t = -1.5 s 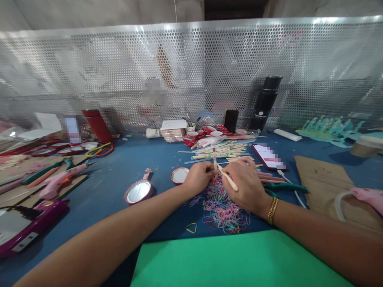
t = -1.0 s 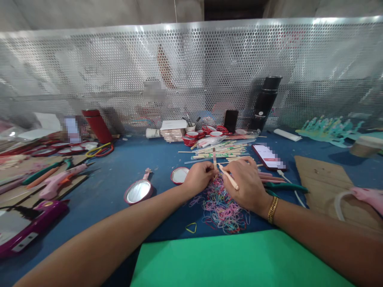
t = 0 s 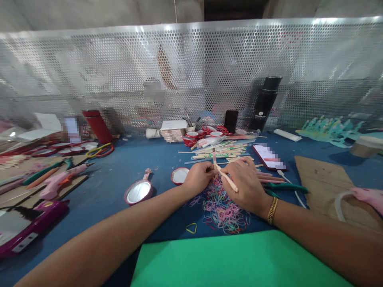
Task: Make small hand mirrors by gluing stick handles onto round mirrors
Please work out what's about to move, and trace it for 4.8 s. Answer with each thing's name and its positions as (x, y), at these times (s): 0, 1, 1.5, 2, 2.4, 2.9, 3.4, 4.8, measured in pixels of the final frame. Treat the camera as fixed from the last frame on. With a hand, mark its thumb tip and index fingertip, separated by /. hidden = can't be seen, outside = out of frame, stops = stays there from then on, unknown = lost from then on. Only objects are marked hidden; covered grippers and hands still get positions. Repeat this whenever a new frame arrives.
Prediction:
wooden craft stick handle: (215, 159) (214, 160) (213, 159) (212, 157) (209, 157) (210, 154) (207, 153) (208, 162)
peach craft knife: (228, 180) (229, 178) (229, 177) (231, 171) (235, 165) (230, 163) (229, 167) (260, 163)
left hand: (219, 171)/(214, 177) (218, 171)/(214, 177) (219, 170)/(214, 177) (216, 165)/(216, 169) (215, 162)/(212, 168) (213, 153)/(213, 154) (207, 151)/(209, 151) (216, 169)/(217, 173)
right hand: (224, 177)/(223, 176) (225, 176)/(224, 175) (226, 175)/(224, 172) (226, 169)/(221, 163) (227, 162)/(223, 158) (223, 162)/(222, 157) (222, 166)/(223, 161) (260, 165)/(254, 162)

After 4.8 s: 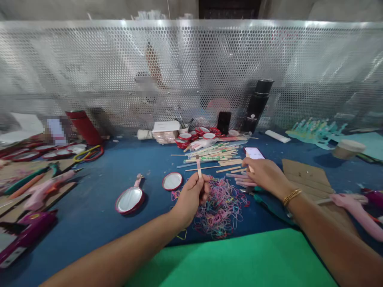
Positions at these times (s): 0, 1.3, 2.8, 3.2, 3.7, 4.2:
wooden craft stick handle: (199, 170) (193, 171) (198, 170) (196, 165) (203, 170) (206, 173)
peach craft knife: (250, 167) (237, 179) (225, 182) (243, 163) (249, 171) (249, 171)
left hand: (206, 178)/(208, 181) (206, 174)/(201, 183) (209, 177)/(206, 184) (201, 172)/(205, 175) (207, 178)/(211, 180) (211, 180)/(210, 190)
right hand: (250, 169)/(244, 167) (229, 177)/(220, 167) (225, 179)/(224, 183) (241, 165)/(235, 160) (245, 164)/(242, 163) (229, 176)/(227, 177)

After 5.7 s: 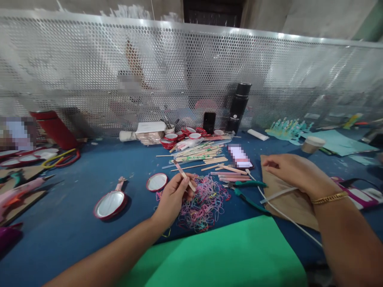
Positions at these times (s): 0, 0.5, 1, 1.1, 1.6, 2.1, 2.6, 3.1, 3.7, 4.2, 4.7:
pink hot glue gun: (312, 194) (312, 194) (309, 189) (307, 188) (308, 170) (252, 158) (210, 177) (212, 177) stops
left hand: (191, 178)/(194, 178) (194, 179)/(196, 181) (194, 180)/(195, 182) (194, 180)/(195, 182) (194, 180)/(195, 183) (191, 178)/(195, 180) (193, 179)/(197, 180) (195, 181)/(198, 182) (194, 182)/(201, 181) (195, 185)/(198, 179) (185, 174)/(187, 172)
right hand: (269, 167)/(264, 167) (300, 171)/(297, 173) (311, 188)/(314, 195) (310, 190)/(312, 194) (310, 182)/(309, 173) (248, 159)/(246, 155) (196, 182)/(195, 182) (196, 187)/(197, 184) (196, 188)/(197, 186) (199, 184)/(203, 182) (199, 187)/(203, 185)

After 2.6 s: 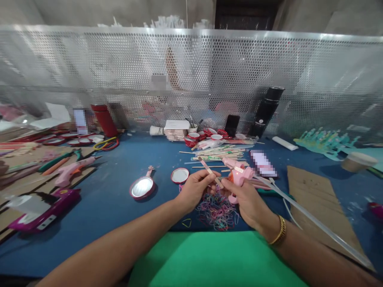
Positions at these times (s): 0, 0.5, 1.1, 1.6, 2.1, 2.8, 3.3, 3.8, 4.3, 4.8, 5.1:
left hand: (218, 175)/(219, 177) (220, 177)/(221, 179) (219, 178)/(223, 179) (220, 181)/(222, 176) (210, 168)/(212, 168) (200, 161)/(202, 162) stops
right hand: (222, 178)/(219, 178) (220, 183)/(219, 180) (220, 183)/(220, 183) (223, 181)/(226, 180) (223, 183)/(225, 182) (229, 183)/(228, 199) (230, 183)/(232, 203) (230, 184)/(233, 203) stops

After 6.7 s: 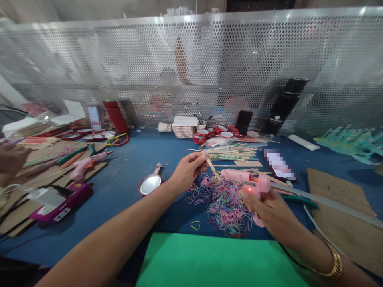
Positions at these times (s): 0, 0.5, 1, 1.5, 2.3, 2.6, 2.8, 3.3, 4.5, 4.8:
wooden craft stick handle: (211, 166) (211, 166) (210, 165) (209, 164) (208, 161) (211, 164) (216, 171) (218, 176) (221, 197) (235, 178)
pink hot glue gun: (250, 183) (249, 183) (249, 184) (248, 184) (279, 179) (349, 190) (356, 199) hidden (350, 210) (350, 210)
left hand: (208, 156)/(208, 158) (207, 156)/(207, 157) (206, 155)/(206, 156) (205, 154)/(206, 156) (203, 152)/(201, 152) (207, 155)/(206, 156) (211, 160)/(211, 160) (213, 164)/(214, 164) (223, 178)/(229, 178) (196, 164)/(195, 160)
right hand: (240, 189)/(251, 206) (240, 191)/(250, 207) (240, 192)/(248, 206) (240, 193)/(242, 203) (269, 192)/(265, 204) (349, 201)/(343, 189) (358, 210)/(353, 202) unknown

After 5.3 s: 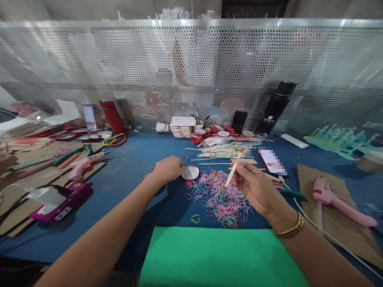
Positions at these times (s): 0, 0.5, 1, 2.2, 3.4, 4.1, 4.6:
wooden craft stick handle: (232, 171) (234, 168) (234, 169) (231, 165) (230, 165) (230, 164) (227, 162)
round red-rimmed mirror: (190, 173) (192, 173) (208, 171) (223, 184) (222, 183) (220, 182) (219, 179)
left hand: (185, 167)/(181, 169) (185, 170)/(180, 173) (204, 167)/(203, 165) (217, 182)/(219, 182) (217, 182)/(218, 182) (216, 181)/(217, 181) (215, 180)/(217, 178)
right hand: (237, 166)/(234, 167) (237, 163)/(236, 166) (236, 165)/(236, 168) (229, 170)/(229, 172) (228, 172)/(227, 174) (229, 171)/(228, 172) (224, 180)/(226, 169)

